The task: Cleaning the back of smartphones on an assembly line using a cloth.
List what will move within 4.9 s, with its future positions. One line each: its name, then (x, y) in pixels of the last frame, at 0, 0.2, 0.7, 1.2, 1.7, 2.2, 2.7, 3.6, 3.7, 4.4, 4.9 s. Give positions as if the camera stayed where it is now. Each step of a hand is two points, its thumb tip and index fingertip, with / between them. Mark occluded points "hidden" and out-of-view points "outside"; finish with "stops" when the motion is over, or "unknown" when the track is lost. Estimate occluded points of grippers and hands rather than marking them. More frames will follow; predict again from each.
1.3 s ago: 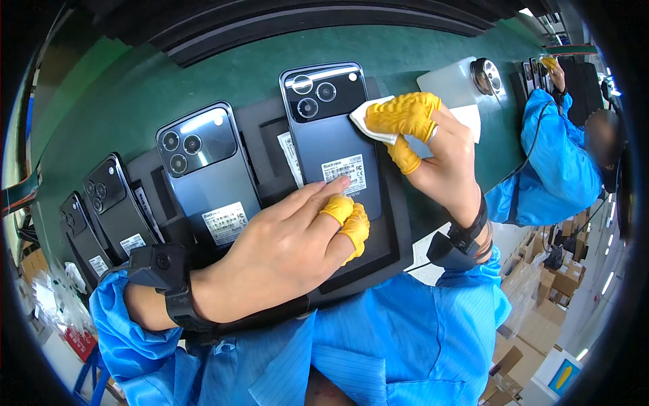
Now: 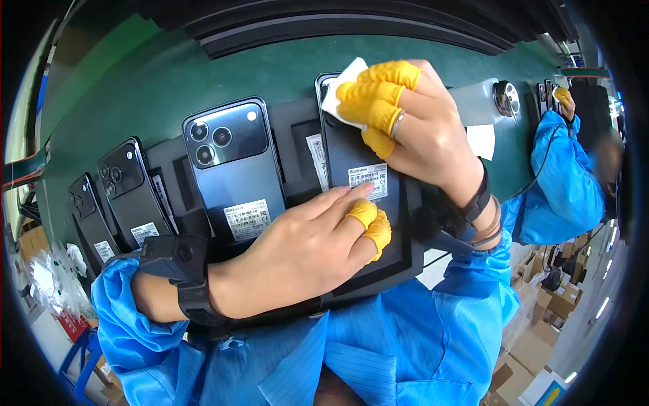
folded white cleaning cloth: (345, 93) (366, 101) (404, 94) (380, 95) (365, 83) (356, 124) (424, 98) (402, 128) (418, 114) (361, 111) (407, 72)
right hand: (364, 128)/(364, 117) (381, 137)/(379, 120) (426, 110)/(422, 89) (399, 113)/(392, 101) (385, 111)/(380, 95) (373, 171)/(368, 151) (438, 108)/(436, 90) (418, 142)/(416, 127) (428, 131)/(428, 117) (386, 139)/(377, 128) (423, 84)/(418, 68)

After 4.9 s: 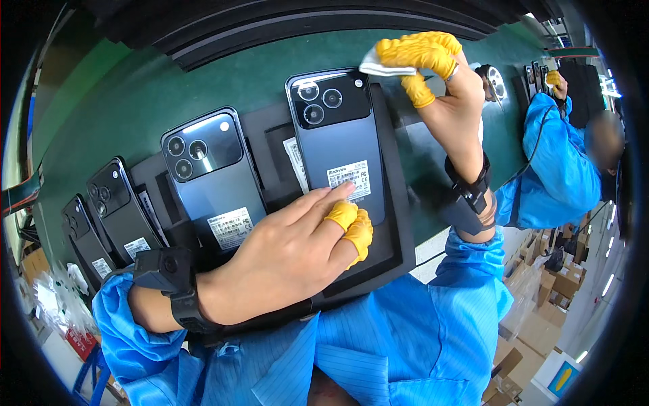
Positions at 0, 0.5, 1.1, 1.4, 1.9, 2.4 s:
folded white cleaning cloth: (381, 65) (394, 71) (373, 121) (355, 80) (332, 120) (388, 111)
right hand: (400, 75)/(391, 60) (405, 73)/(402, 58) (393, 142)/(384, 127) (384, 100)/(374, 80) (362, 171)/(356, 155) (406, 136)/(402, 118)

